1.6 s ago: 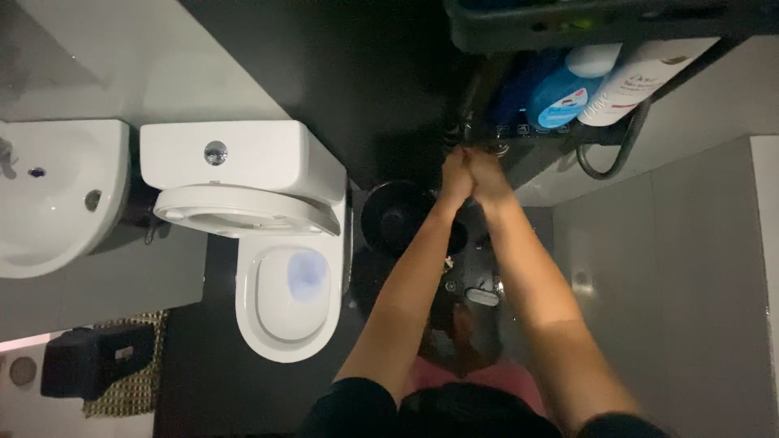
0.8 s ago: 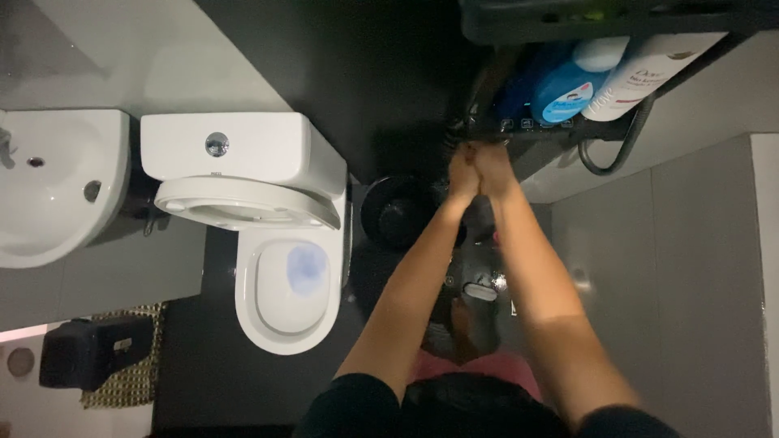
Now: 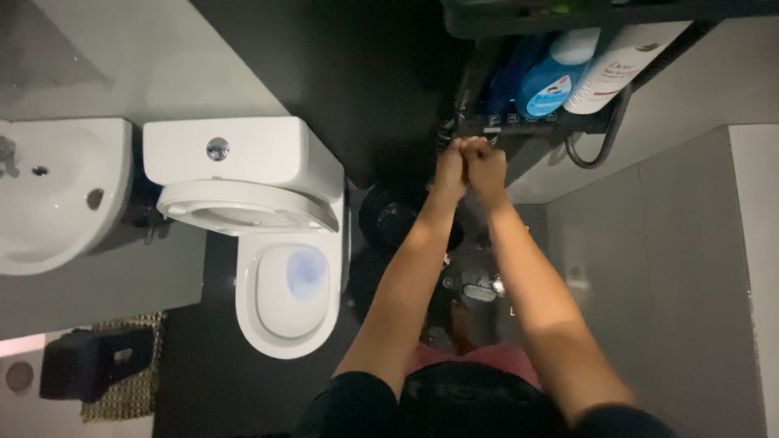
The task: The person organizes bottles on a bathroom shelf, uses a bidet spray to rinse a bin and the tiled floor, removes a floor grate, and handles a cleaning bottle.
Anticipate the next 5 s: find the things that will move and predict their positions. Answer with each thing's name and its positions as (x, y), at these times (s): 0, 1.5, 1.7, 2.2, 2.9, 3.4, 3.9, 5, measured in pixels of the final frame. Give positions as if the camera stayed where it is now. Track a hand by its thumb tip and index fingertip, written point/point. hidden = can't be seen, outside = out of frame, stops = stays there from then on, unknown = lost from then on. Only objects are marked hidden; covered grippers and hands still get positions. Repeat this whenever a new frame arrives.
dark blue shampoo bottle: (509, 79) (469, 156) (467, 146) (462, 170) (446, 166) (455, 192) (461, 176) outside
left hand: (460, 138)/(474, 136) (452, 130)/(464, 139) (451, 126)/(454, 130) (443, 128)/(455, 141) (442, 189)/(429, 171) (446, 178)/(445, 181) (435, 168)/(450, 175) (427, 177)/(432, 178)
right hand: (469, 141)/(468, 144) (464, 136)/(481, 131) (460, 131)/(473, 124) (453, 134)/(456, 129) (429, 160)/(439, 150) (453, 148)/(454, 146) (450, 161)/(452, 154) (768, 208)/outside

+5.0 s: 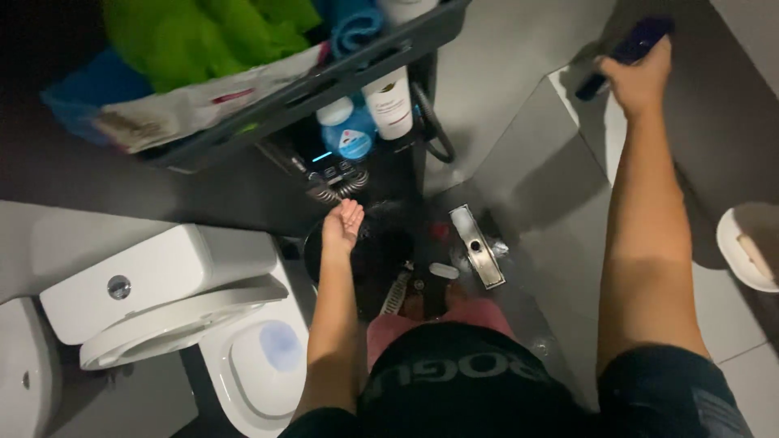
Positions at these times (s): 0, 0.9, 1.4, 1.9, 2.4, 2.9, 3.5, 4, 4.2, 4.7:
dark blue shampoo bottle: (626, 56) (592, 42) stops
white conditioner tube: (408, 7) outside outside (519, 108) (373, 177) (430, 166) (558, 29) (550, 23) (554, 28) (554, 28)
white Dove bottle: (388, 102) (388, 102) (388, 102) (388, 102) (388, 102) (388, 102) (388, 102) (388, 102) (388, 102) (380, 81)
left hand: (342, 201)/(349, 200) (342, 174)/(348, 173) (349, 174)/(357, 169) (346, 160)/(355, 153) (338, 173)/(344, 169) (407, 173)/(402, 165) (414, 190)/(414, 188) (421, 192)/(420, 193) (419, 188)/(418, 185) (377, 181)/(381, 176)

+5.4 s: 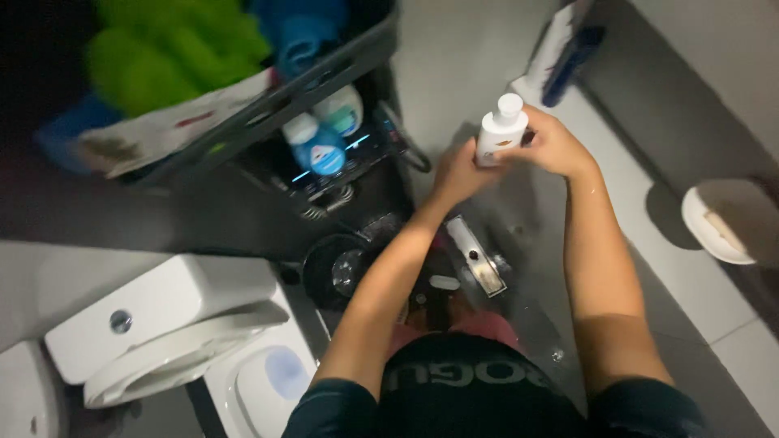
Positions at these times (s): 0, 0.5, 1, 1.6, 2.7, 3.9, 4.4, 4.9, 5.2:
dark blue shampoo bottle: (572, 66) (564, 80) (558, 96) (550, 106) stops
white Dove bottle: (500, 134) (518, 73) (525, 64) (524, 79) stops
light blue bottle with white cap: (316, 146) (316, 146) (316, 146) (316, 146) (316, 146) (527, 133) (547, 137) stops
left hand: (504, 166)/(485, 145) (524, 106)/(508, 78) (521, 97)/(506, 84) (405, 224)/(399, 215) (297, 215)/(302, 209) (300, 207)/(311, 200) (301, 201)/(312, 194) stops
right hand: (504, 158)/(501, 117) (529, 105)/(555, 98) (534, 132)/(560, 116) (563, 144)/(566, 136) (464, 180)/(466, 182) (520, 128)/(550, 110) (537, 132)/(560, 125) (550, 148)/(570, 123) (562, 148)/(575, 118)

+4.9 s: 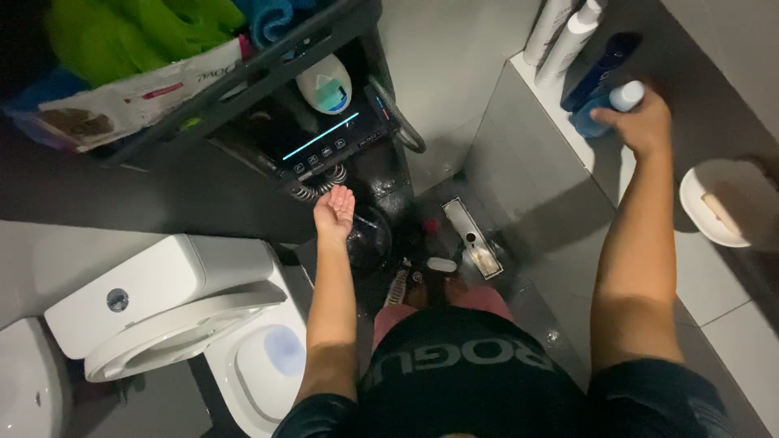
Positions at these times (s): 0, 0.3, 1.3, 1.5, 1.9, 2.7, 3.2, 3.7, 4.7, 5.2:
white bottle with teal label: (325, 85) (325, 85) (325, 85) (325, 85) (371, 99) (646, 133) (617, 29) stops
white Dove sachet strip: (144, 97) (144, 97) (144, 97) (144, 97) (144, 97) (144, 97) (144, 97) (296, 90) (445, 83) outside
left hand: (327, 194)/(338, 186) (327, 191)/(338, 183) (329, 188)/(340, 180) (326, 187)/(336, 179) (323, 190)/(333, 182) (408, 172)/(417, 169) (329, 179)/(334, 174) (323, 194)/(329, 186) (432, 91)/(426, 91) outside
right hand: (602, 116)/(624, 86) (616, 115)/(630, 81) (468, 96)/(475, 84) (342, 87)/(350, 49) (367, 100)/(384, 65) (630, 120)/(663, 126) (549, 148)/(580, 138) unknown

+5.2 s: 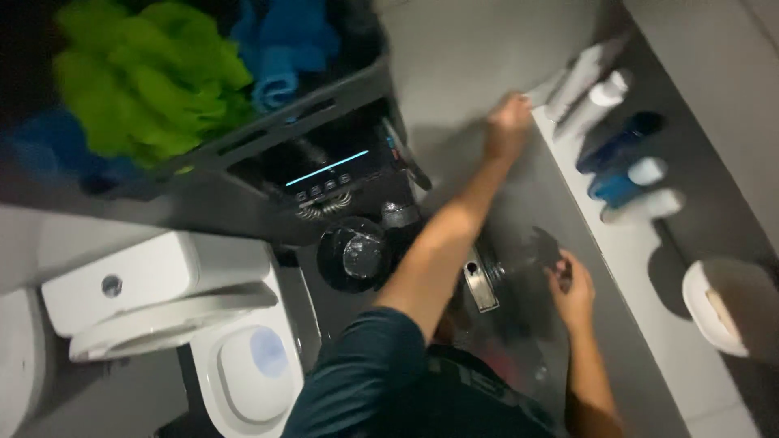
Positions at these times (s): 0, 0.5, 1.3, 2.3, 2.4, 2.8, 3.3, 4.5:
left hand: (525, 104)/(522, 106) (511, 168)/(504, 169) (342, 193)/(346, 200) (356, 193)/(362, 191) (353, 191)/(362, 189) (348, 191)/(354, 191) (354, 189)/(356, 184) (326, 200)/(322, 195)
right hand: (546, 272)/(561, 253) (540, 273)/(551, 256) (356, 191)/(353, 198) (361, 200)/(357, 191) (363, 189)/(357, 190) (362, 188)/(356, 188) (355, 194)/(351, 194) (342, 187)/(336, 178)

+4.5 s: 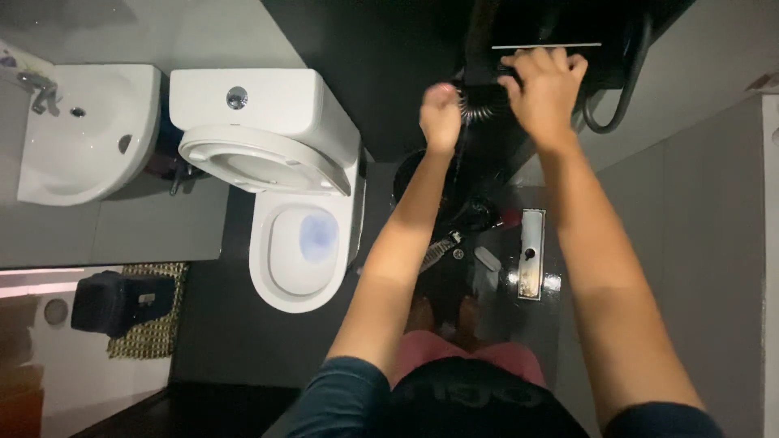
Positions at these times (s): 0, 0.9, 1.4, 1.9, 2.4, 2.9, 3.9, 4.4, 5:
black bidet sprayer: (472, 49) (440, 128) (484, 235) (514, 228) (472, 195) (484, 136) (484, 158) (473, 153) (455, 152)
black plastic bucket: (428, 185) (428, 185) (428, 185) (428, 185) (428, 185) (428, 185) (438, 133) (422, 140) (429, 162)
left hand: (457, 89)/(452, 80) (454, 140)/(450, 126) (473, 230)/(483, 200) (403, 204)/(404, 194) (411, 179)/(417, 173) (440, 134)/(445, 128) (478, 148)/(481, 139) (450, 142)/(448, 138) (392, 122)/(391, 137)
right hand: (508, 80)/(510, 66) (442, 167)/(456, 119) (491, 227)/(476, 226) (524, 231)/(520, 238) (487, 203)/(486, 207) (492, 149)/(499, 135) (497, 161)/(501, 172) (484, 158)/(489, 167) (463, 155)/(468, 161)

